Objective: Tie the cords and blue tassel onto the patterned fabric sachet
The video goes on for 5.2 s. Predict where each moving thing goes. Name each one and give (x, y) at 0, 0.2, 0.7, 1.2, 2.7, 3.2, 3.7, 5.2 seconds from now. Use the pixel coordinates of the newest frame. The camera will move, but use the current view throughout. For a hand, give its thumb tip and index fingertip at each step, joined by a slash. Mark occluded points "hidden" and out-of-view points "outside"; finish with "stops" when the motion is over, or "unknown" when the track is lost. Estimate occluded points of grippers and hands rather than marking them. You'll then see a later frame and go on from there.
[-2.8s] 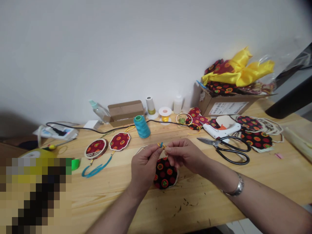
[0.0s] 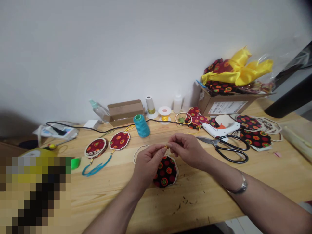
right hand: (168, 144)/(170, 149) (168, 145)/(169, 149) (164, 146)/(165, 147) (165, 148)/(166, 148) (168, 144)/(164, 146) (168, 144)/(163, 146) (168, 146)/(164, 148) (167, 145)/(167, 148)

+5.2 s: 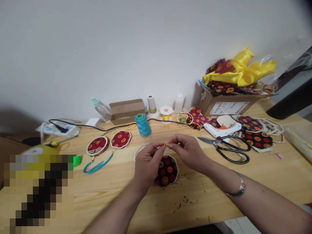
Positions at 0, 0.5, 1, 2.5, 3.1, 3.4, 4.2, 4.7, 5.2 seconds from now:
blue tassel with yellow cord: (165, 144) (166, 146) (166, 144) (168, 145) (169, 146) (167, 148) (169, 147) (156, 148) (130, 149)
left hand: (164, 147)/(165, 145) (163, 147)/(164, 146) (164, 147)/(163, 145) (167, 147)/(171, 148) (169, 148)/(172, 152) (165, 145)/(171, 145) (168, 148)/(171, 151) (157, 147)/(160, 151) (132, 139)/(133, 142)
right hand: (168, 144)/(169, 147) (166, 147)/(170, 151) (167, 146)/(171, 151) (167, 141)/(171, 147) (170, 139)/(176, 144) (170, 139)/(175, 145) (170, 139)/(175, 145) (169, 160)/(153, 140) (158, 138)/(147, 125)

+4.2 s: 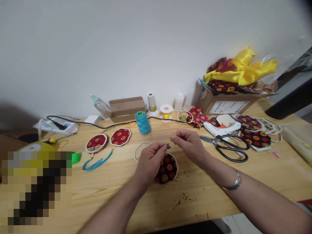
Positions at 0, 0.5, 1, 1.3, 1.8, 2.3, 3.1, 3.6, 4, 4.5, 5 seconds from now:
blue tassel with yellow cord: (169, 145) (156, 145) (131, 146) (150, 151) (151, 147) (153, 144) (164, 147) (163, 147) (164, 146) (162, 144) (166, 140)
blue thread spool: (143, 123) (143, 123) (143, 123) (139, 129) (174, 123) (170, 124) (172, 121) stops
left hand: (168, 146)/(171, 149) (158, 145)/(161, 149) (132, 136)/(134, 139) (152, 152)/(155, 155) (153, 151)/(156, 153) (154, 145)/(158, 148) (163, 151)/(166, 157) (161, 147)/(164, 148) (164, 150)/(166, 150) (161, 148)/(165, 151) (160, 148)/(165, 153)
right hand: (170, 137)/(175, 143) (169, 157)/(153, 137) (158, 136)/(147, 122) (137, 131)/(132, 115) (173, 122)/(170, 110) (169, 123)/(166, 107) (164, 141)/(165, 144) (165, 139)/(167, 143) (164, 140)/(167, 144) (161, 147)/(162, 147) (168, 134)/(173, 140)

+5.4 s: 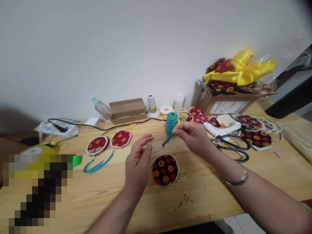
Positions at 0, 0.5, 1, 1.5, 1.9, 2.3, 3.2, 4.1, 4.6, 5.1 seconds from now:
blue tassel with yellow cord: (169, 138) (167, 143) (166, 145) (165, 142) (166, 143) (164, 148) (168, 140) (165, 145) (163, 148) (145, 143)
left hand: (151, 146)/(153, 139) (162, 152)/(165, 148) (160, 161)/(163, 161) (152, 146)/(152, 144) (163, 152)/(164, 149) (161, 156)/(162, 154) (142, 144)/(138, 133) (163, 151)/(165, 152) (162, 151)/(164, 153) (146, 144)/(148, 146)
right hand: (173, 131)/(177, 137) (168, 137)/(174, 143) (169, 135)/(176, 141) (170, 134)/(176, 140) (168, 137)/(174, 143) (165, 141)/(172, 147) (170, 135)/(175, 141) (163, 145)/(169, 151) (164, 140)/(169, 148) (160, 174)/(144, 163)

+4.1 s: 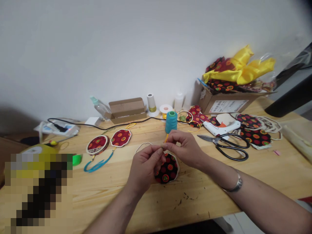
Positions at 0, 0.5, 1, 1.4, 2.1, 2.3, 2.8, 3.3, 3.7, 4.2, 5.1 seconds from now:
blue tassel with yellow cord: (164, 144) (162, 146) (144, 142) (136, 139) (133, 137) (135, 139) (137, 142) (138, 139) (139, 139) (154, 146) (161, 148)
left hand: (162, 150)/(165, 150) (162, 150)/(164, 152) (145, 143)/(147, 145) (134, 137)/(134, 140) (133, 139)/(135, 142) (136, 141)/(139, 144) (137, 144)/(140, 146) (138, 141)/(141, 143) (142, 140)/(144, 141) (155, 145)/(156, 153) (160, 145)/(163, 150)
right hand: (163, 144)/(169, 149) (164, 139)/(168, 147) (160, 172)/(144, 162) (161, 143)/(159, 146) (163, 104)/(163, 106) (162, 104)/(161, 106) (175, 88)/(171, 91) outside/(224, 14) unknown

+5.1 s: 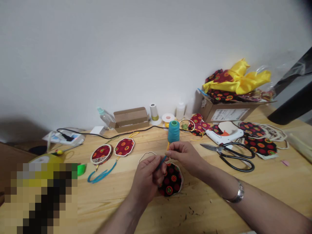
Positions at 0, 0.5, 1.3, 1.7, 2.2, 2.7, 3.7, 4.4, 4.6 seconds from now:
blue tassel with yellow cord: (164, 159) (167, 158) (149, 148) (148, 156) (149, 156) (149, 157) (154, 154) stops
left hand: (163, 155)/(167, 161) (167, 159)/(168, 162) (151, 149)/(152, 151) (149, 150)/(150, 149) (147, 149)/(148, 149) (150, 151)/(151, 151) (154, 152)/(156, 152) (159, 155)/(158, 154) (156, 153)/(156, 154)
right hand: (165, 153)/(170, 156) (165, 153)/(170, 156) (162, 179)/(157, 178) (168, 163)/(167, 167) (168, 163)/(169, 167) (166, 154)/(168, 158) (164, 162)/(160, 151) (164, 168)/(161, 166) (162, 173)/(163, 174)

